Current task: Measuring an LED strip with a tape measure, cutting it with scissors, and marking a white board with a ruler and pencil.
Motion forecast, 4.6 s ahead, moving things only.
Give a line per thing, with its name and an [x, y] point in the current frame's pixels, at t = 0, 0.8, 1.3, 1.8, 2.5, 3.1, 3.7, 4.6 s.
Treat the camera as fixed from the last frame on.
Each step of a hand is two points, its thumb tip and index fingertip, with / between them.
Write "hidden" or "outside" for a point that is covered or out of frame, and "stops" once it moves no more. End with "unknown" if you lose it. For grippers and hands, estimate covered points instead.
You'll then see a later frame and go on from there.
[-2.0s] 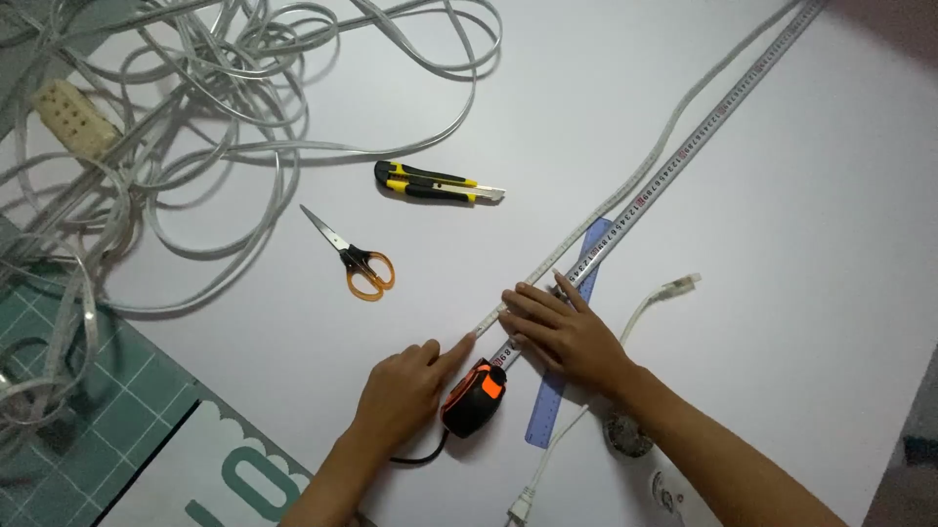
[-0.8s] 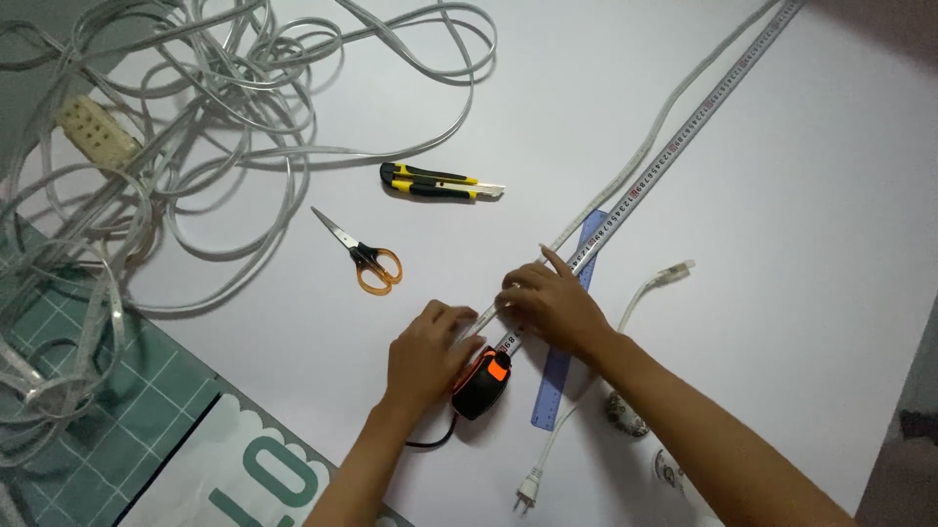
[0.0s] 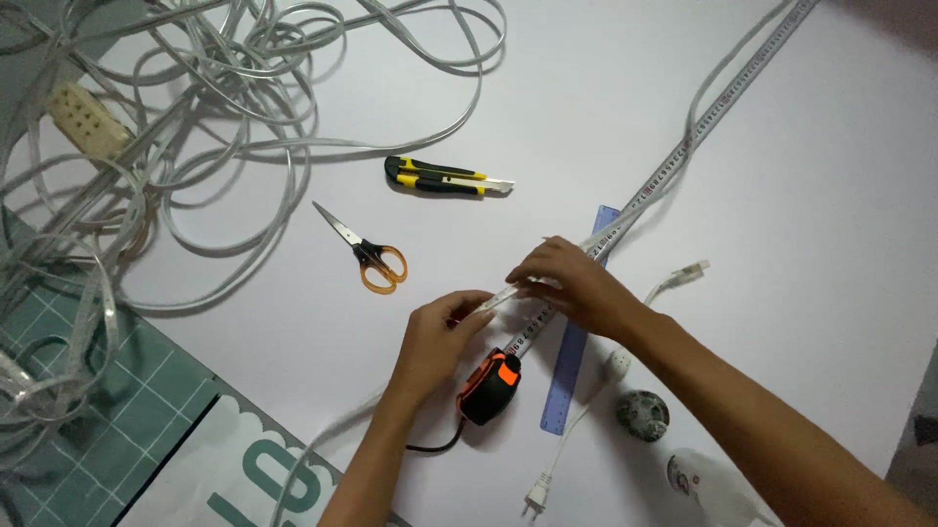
white LED strip length: [579, 246] [544, 318] [543, 319] [536, 313] [529, 316] [506, 311] [523, 275] [513, 264]
left hand: [493, 312]/[493, 298] [537, 334]/[535, 302] [537, 327]/[519, 310] [536, 318]/[509, 310] [528, 318]/[499, 314] [488, 322]/[465, 308] [448, 317]/[444, 295] [433, 307]/[408, 296]
right hand: [517, 294]/[514, 287] [560, 325]/[542, 321] [559, 324]/[540, 321] [553, 319]/[542, 316] [545, 320]/[536, 328] [506, 314]/[502, 317] [389, 282]/[394, 276] [400, 259]/[408, 245]

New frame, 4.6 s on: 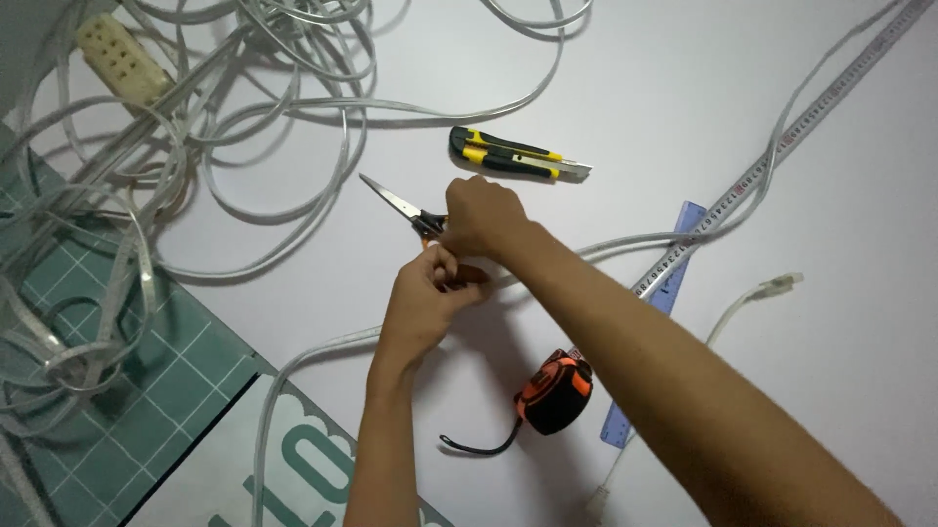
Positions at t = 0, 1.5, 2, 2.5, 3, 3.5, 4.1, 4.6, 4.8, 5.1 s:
white LED strip length: [586, 253] [589, 288] [607, 291] [613, 280] [614, 266] [616, 270] [620, 268] [613, 268] [608, 262] [609, 251]
orange-handled scissors: [422, 221] [730, 272] [812, 275] [764, 278] [608, 409] [585, 391] [586, 376] [582, 367] [578, 351] [583, 337]
left hand: [491, 292]/[465, 278] [522, 315]/[457, 292] [558, 315]/[501, 306] [559, 299]/[534, 283] [553, 290]/[527, 268] [557, 292]/[527, 270] [560, 290]/[530, 271] [556, 290]/[526, 272] [553, 275]/[535, 256] [521, 294]/[512, 309]
right hand: [451, 236]/[460, 221] [659, 271]/[665, 288] [713, 274]/[749, 286] [716, 281]/[695, 272] [590, 431]/[574, 459] [566, 412]/[568, 450] [562, 404]/[564, 436] [552, 394]/[544, 418] [544, 365]/[561, 417] [550, 350]/[577, 402]

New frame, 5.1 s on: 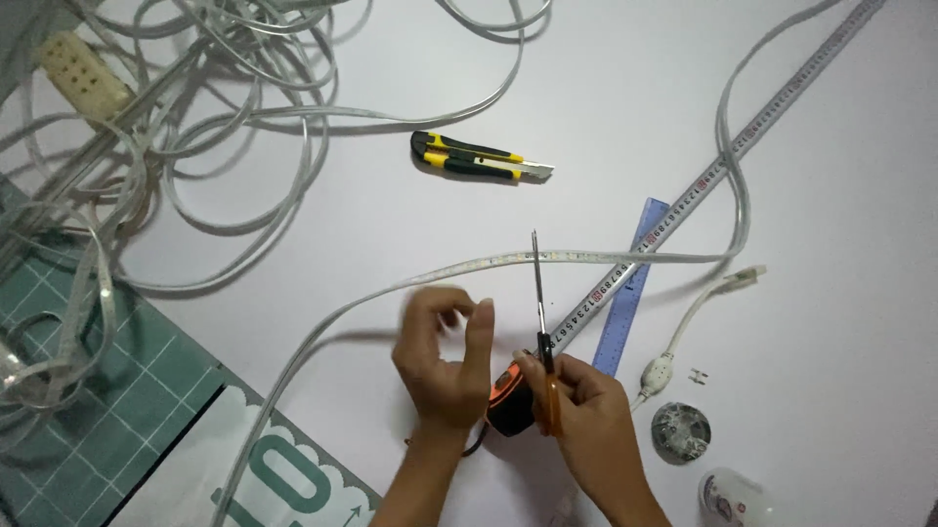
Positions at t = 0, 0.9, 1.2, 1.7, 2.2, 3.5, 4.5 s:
white LED strip length: [575, 256] [570, 248] [564, 229] [564, 239] [566, 239] [576, 254] [581, 263]
orange-handled scissors: [544, 344] [536, 338] [529, 316] [534, 325] [536, 324] [544, 321] [548, 323]
left hand: [481, 303]/[472, 318] [506, 248]/[518, 247] [497, 231]/[500, 233] [506, 238]/[507, 242] [510, 240]/[509, 239] [523, 251]/[523, 250] [529, 262]/[529, 260]
right hand: [520, 357]/[547, 409] [504, 353]/[534, 397] [496, 329]/[520, 380] [495, 326]/[522, 392] [501, 320]/[526, 389] [513, 315]/[533, 388] [513, 325]/[533, 386]

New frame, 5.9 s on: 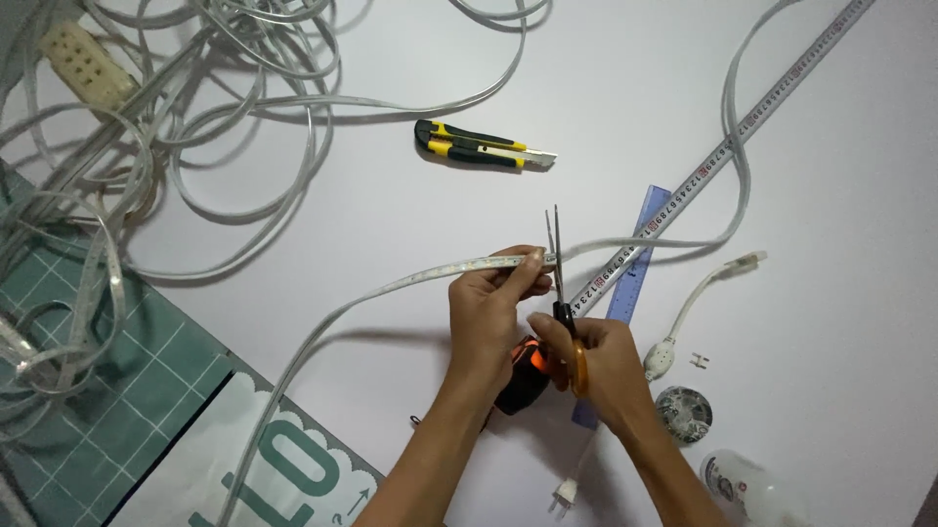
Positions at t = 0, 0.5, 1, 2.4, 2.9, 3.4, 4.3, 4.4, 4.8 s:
white LED strip length: [601, 244] [761, 185] [761, 185] [761, 185] [766, 175] [706, 155] [704, 176] [703, 181] [704, 152]
long tangled LED strip: hidden [331, 320] [327, 288] [347, 295] stops
orange-handled scissors: [563, 312] [566, 301] [650, 278] [480, 208] [454, 194] stops
clear plastic glue bottle: [746, 486] [746, 486] [746, 486] [746, 486] [746, 486] [746, 486] [863, 385] [863, 354] outside
left hand: [543, 259]/[542, 253] [545, 267]/[545, 260] [499, 237]/[498, 239] [499, 245]/[471, 219] [565, 258]/[567, 225] [483, 270]/[482, 263] [491, 291]/[485, 260] [490, 289]/[483, 260] [504, 282]/[492, 242]
right hand: [526, 315]/[545, 371] [531, 306]/[561, 363] [603, 282]/[618, 328] [602, 270]/[609, 262] [655, 277]/[651, 288] [599, 323]/[591, 327] [811, 365]/[851, 379] [809, 337]/[850, 338] [903, 296]/outside

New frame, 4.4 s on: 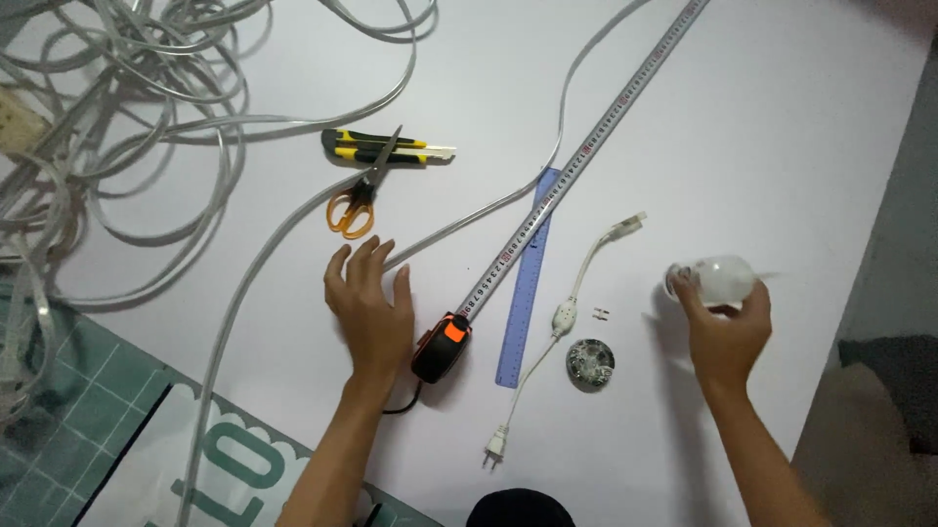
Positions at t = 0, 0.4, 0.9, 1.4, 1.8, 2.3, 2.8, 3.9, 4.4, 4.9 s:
white LED strip length: [557, 149] [563, 127] [568, 105] [624, 124] [565, 127] [539, 131] [525, 137] stops
black and orange tape measure: [440, 347] [440, 347] [440, 347] [440, 347] [440, 347] [440, 347] [440, 347] [440, 344] [454, 350] [366, 327]
clear plastic glue bottle: [714, 281] [793, 243] stops
left hand: [400, 270]/[391, 244] [419, 264]/[401, 228] [455, 233]/[460, 231] [486, 258]/[488, 250] [371, 273]/[376, 266] [371, 291]/[369, 272] [375, 302]/[373, 283] [458, 350]/[443, 319] [478, 356]/[456, 323] [391, 328]/[360, 297]
right hand: [682, 276]/[716, 272] [759, 232]/[798, 243] [706, 282]/[743, 297] [625, 169]/[606, 155] [589, 174]/[600, 154] [570, 383]/[596, 339] [513, 292]/[529, 305] [504, 300]/[499, 300] [490, 295]/[487, 311] [537, 321]/[543, 309]

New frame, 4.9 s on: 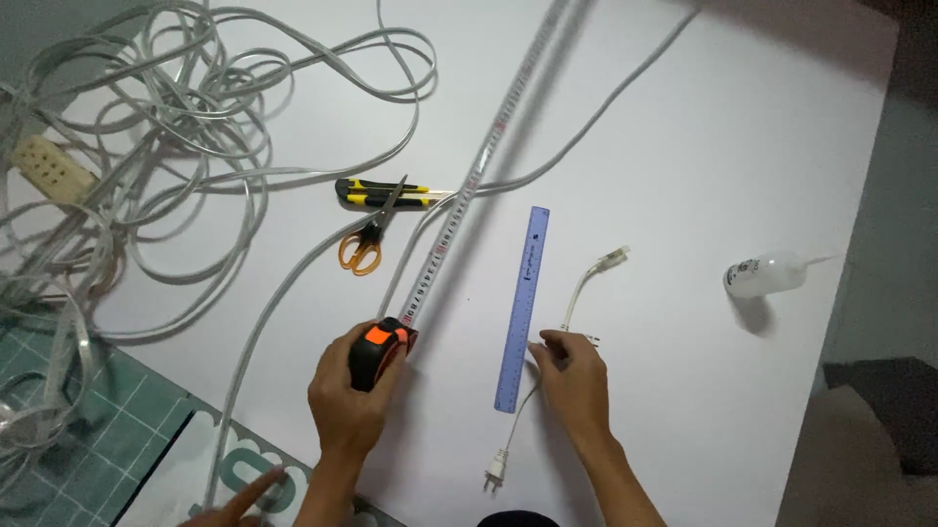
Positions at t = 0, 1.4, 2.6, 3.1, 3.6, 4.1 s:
black and orange tape measure: [378, 351] [265, 237] [259, 233] [258, 236] [386, 300] [523, 338]
left hand: [400, 353]/[373, 325] [301, 239]/[245, 217] [359, 261]/[348, 241] [286, 240]/[250, 230] [409, 289]/[373, 294] [447, 252]/[445, 249]
right hand: [535, 347]/[540, 336] [525, 359]/[527, 346] [515, 329]/[537, 319] [513, 330]/[531, 319] [464, 302]/[443, 313] [520, 317]/[514, 323]

